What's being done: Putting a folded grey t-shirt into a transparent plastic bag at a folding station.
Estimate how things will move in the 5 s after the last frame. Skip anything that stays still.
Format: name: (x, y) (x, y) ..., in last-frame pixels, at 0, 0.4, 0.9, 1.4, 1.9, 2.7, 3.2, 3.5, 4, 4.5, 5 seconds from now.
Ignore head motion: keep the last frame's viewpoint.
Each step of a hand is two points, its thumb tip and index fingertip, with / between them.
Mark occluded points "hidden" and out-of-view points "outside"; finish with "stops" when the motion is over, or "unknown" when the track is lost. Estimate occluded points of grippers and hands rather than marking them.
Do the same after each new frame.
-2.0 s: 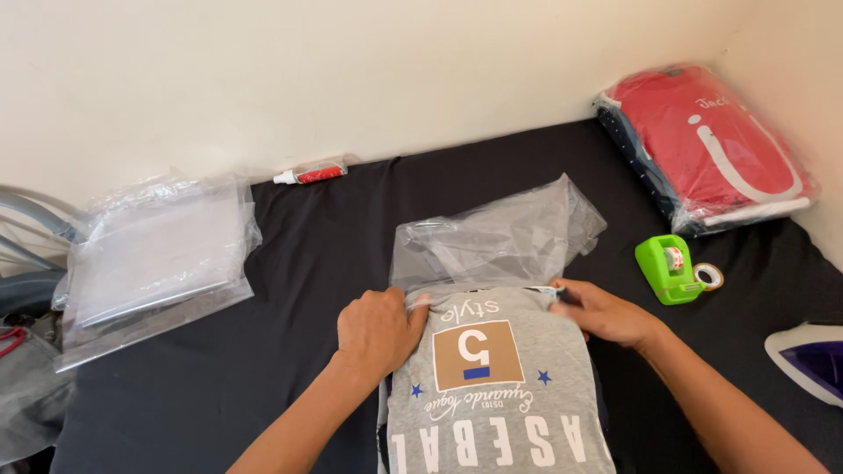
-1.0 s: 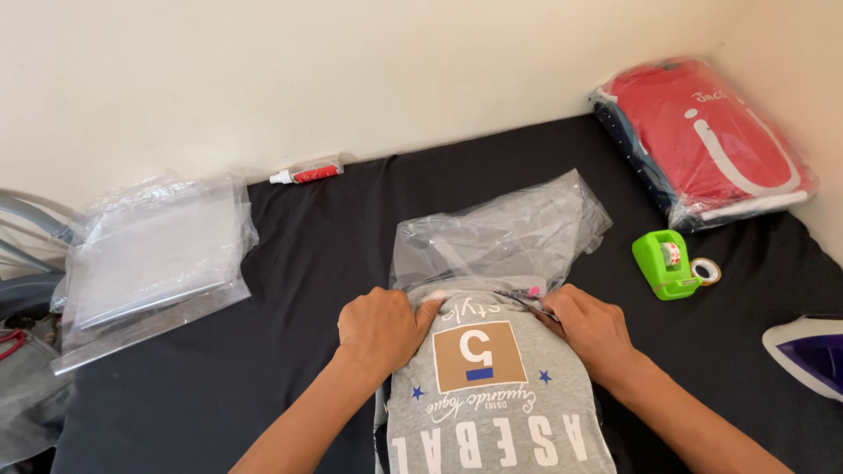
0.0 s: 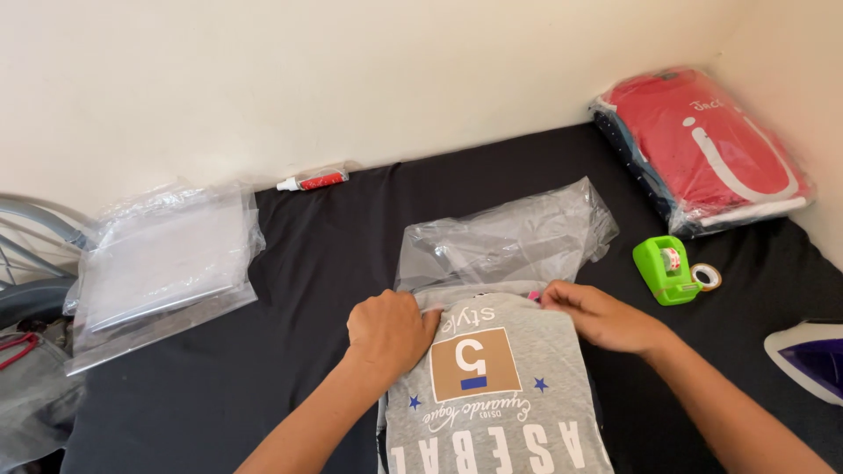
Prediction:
stack of folded clothes with grey printed t-shirt: (490, 399) (497, 398) (496, 398) (498, 394) (501, 395) (503, 415) (512, 424) stops
transparent plastic bag: (501, 246) (502, 246) (501, 245) (499, 247) (495, 246) (494, 266) (500, 281) (495, 278) (492, 283) (496, 280) (504, 277)
left hand: (440, 312)/(402, 324) (461, 301)/(407, 330) (464, 312)/(407, 329) (446, 321)/(401, 329) (410, 332)/(395, 336) (407, 369)/(404, 360) (405, 383)/(401, 367) (388, 365)/(394, 358) (391, 368)/(390, 363) (392, 357)/(398, 353) (427, 369)/(398, 373)
right hand: (547, 308)/(550, 316) (530, 320)/(556, 315) (534, 312)/(550, 314) (534, 309)/(556, 308) (559, 335)/(564, 315) (542, 351)/(543, 331) (571, 367)/(565, 353) (573, 334)/(565, 324) (567, 359)/(558, 334) (567, 348)/(565, 334) (557, 352)/(574, 350)

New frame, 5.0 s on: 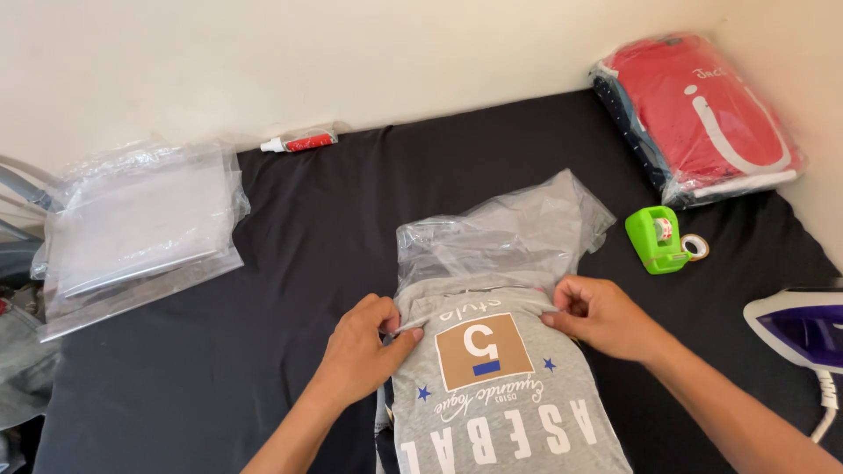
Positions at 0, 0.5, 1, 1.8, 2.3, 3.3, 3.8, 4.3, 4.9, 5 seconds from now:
stack of folded clothes with grey printed t-shirt: (495, 388) (498, 392) (500, 398) (505, 398) (507, 393) (510, 399) (507, 398) (500, 402) stops
transparent plastic bag: (498, 244) (496, 246) (499, 244) (499, 254) (494, 246) (489, 255) (480, 258) (472, 267) (459, 263) (462, 257)
left hand: (418, 334)/(388, 338) (425, 318)/(420, 321) (441, 327)/(436, 326) (429, 362)/(429, 353) (393, 329)/(394, 318) (388, 361)/(384, 362) (389, 347)/(385, 335) (379, 341)/(375, 345) (380, 373)/(376, 358) (410, 376)/(405, 350)
right hand: (546, 319)/(564, 317) (556, 304)/(563, 299) (559, 313)/(557, 301) (552, 348)/(559, 340) (569, 323)/(568, 310) (575, 379)/(571, 348) (521, 343)/(518, 325) (416, 449)/(407, 363) (534, 329)/(532, 310) (553, 324)/(553, 311)

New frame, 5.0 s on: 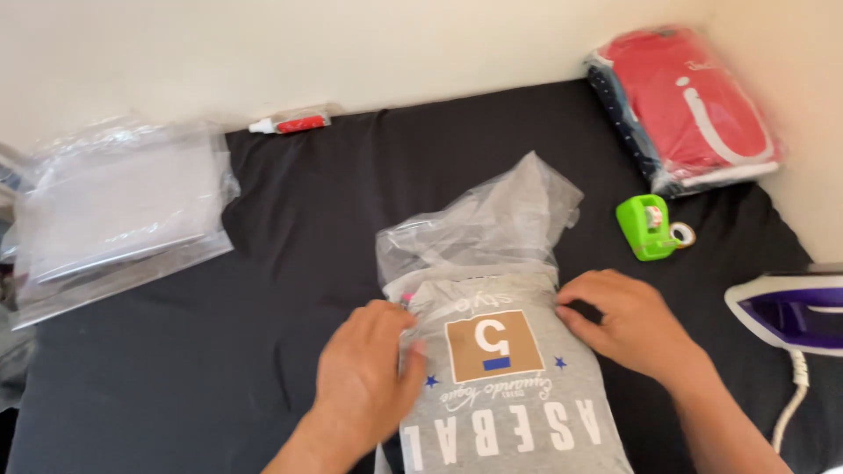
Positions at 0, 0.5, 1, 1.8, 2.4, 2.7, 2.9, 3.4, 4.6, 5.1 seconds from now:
stack of folded clothes with grey printed t-shirt: (503, 382) (496, 384) (496, 380) (486, 382) (494, 373) (494, 373) (494, 373) (494, 373) (494, 373) (504, 388)
transparent plastic bag: (477, 237) (493, 234) (496, 236) (493, 233) (510, 231) (491, 230) (488, 214) (499, 215) (475, 204) (475, 217)
left hand: (423, 354)/(419, 327) (559, 426)/(532, 339) (555, 424)/(526, 340) (592, 445)/(572, 363) (433, 252)/(418, 249) (407, 202)/(425, 236) (386, 191)/(398, 190) (444, 203)/(456, 214) (392, 295)/(382, 292) (417, 337)/(438, 324)
right hand: (562, 306)/(563, 293) (547, 311)/(548, 302) (580, 325)/(576, 313) (573, 319)/(576, 313) (615, 260)/(584, 269) (582, 172)/(539, 193) (588, 149)/(523, 164) (586, 130)/(541, 124) (576, 277)/(572, 267) (563, 320)/(549, 304)

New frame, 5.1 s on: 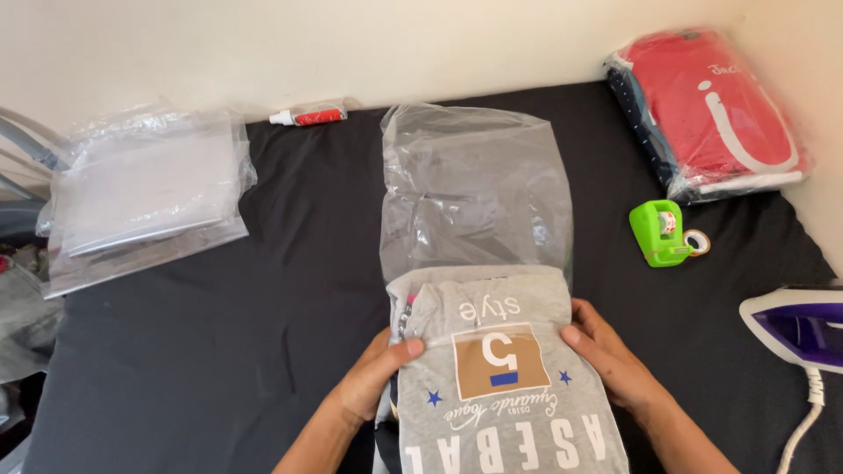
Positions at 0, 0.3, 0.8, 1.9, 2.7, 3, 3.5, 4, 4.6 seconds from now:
stack of folded clothes with grey printed t-shirt: (504, 395) (506, 395) (506, 400) (506, 404) (503, 407) (501, 411) (500, 426) (509, 424) (519, 420)
transparent plastic bag: (477, 221) (479, 225) (490, 234) (489, 247) (488, 263) (481, 263) (486, 295) (470, 302) (501, 322)
left hand: (415, 341)/(438, 328) (413, 335)/(438, 327) (436, 332)/(424, 313) (426, 347)/(407, 326) (417, 367)/(385, 330) (438, 327)/(424, 306) (443, 411)/(397, 350) (439, 390)/(425, 348) (420, 358)/(397, 323)
right hand: (565, 327)/(553, 310) (572, 347)/(545, 336) (558, 362)/(548, 328) (589, 345)/(563, 334) (588, 350)/(564, 338) (550, 318)/(539, 304) (590, 412)/(566, 378) (539, 319)/(524, 289) (597, 361)/(571, 348)

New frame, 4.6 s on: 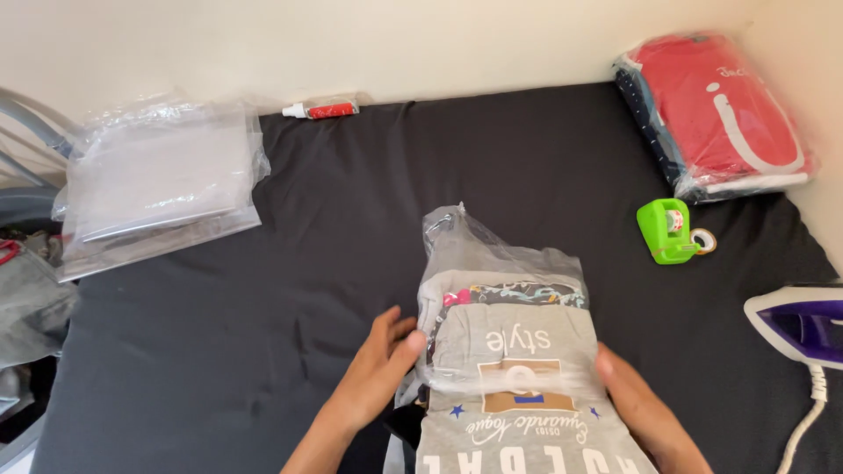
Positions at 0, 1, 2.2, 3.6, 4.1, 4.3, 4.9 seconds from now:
stack of folded clothes with grey printed t-shirt: (519, 408) (501, 409) (505, 416) (478, 324) (482, 308) (480, 301) (473, 301)
transparent plastic bag: (504, 309) (499, 293) (501, 340) (456, 186) (464, 186) (465, 180) (467, 179)
left hand: (425, 341)/(403, 309) (438, 344)/(439, 324) (464, 413)/(424, 352) outside (389, 382)/(360, 362) (387, 359)/(384, 342) (404, 370)/(369, 337)
right hand: (598, 351)/(572, 340) (561, 344)/(568, 303) (580, 421)/(577, 374) (361, 336)/(367, 286) (614, 305)/(603, 291) (579, 304)/(549, 315) (533, 427)/(571, 374)

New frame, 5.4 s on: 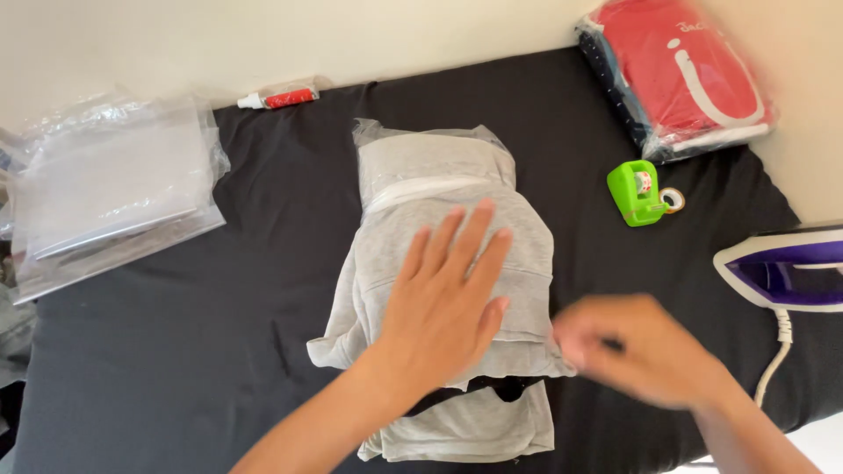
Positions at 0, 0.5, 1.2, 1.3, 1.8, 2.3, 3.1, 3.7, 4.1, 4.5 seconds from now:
transparent plastic bag: (436, 163) (436, 163) (439, 165) (440, 166) (447, 167) (442, 170) (446, 181) (441, 186) (436, 185) (434, 184)
left hand: (497, 298)/(489, 231) (501, 280)/(503, 236) (507, 280)/(490, 235) (507, 279)/(490, 229) (515, 267)/(498, 220) (543, 312)/(529, 278) (482, 279)/(481, 253) (371, 226)/(369, 224) (375, 268)/(370, 266) (394, 241)/(391, 232)
right hand: (567, 353)/(563, 339) (512, 282)/(508, 250) (505, 215)/(512, 208) (510, 229)/(517, 221) (538, 222)/(539, 216) (521, 235)/(520, 224) (528, 260)/(531, 252) (391, 318)/(393, 262) (394, 312)/(396, 260) (393, 310)/(401, 258)

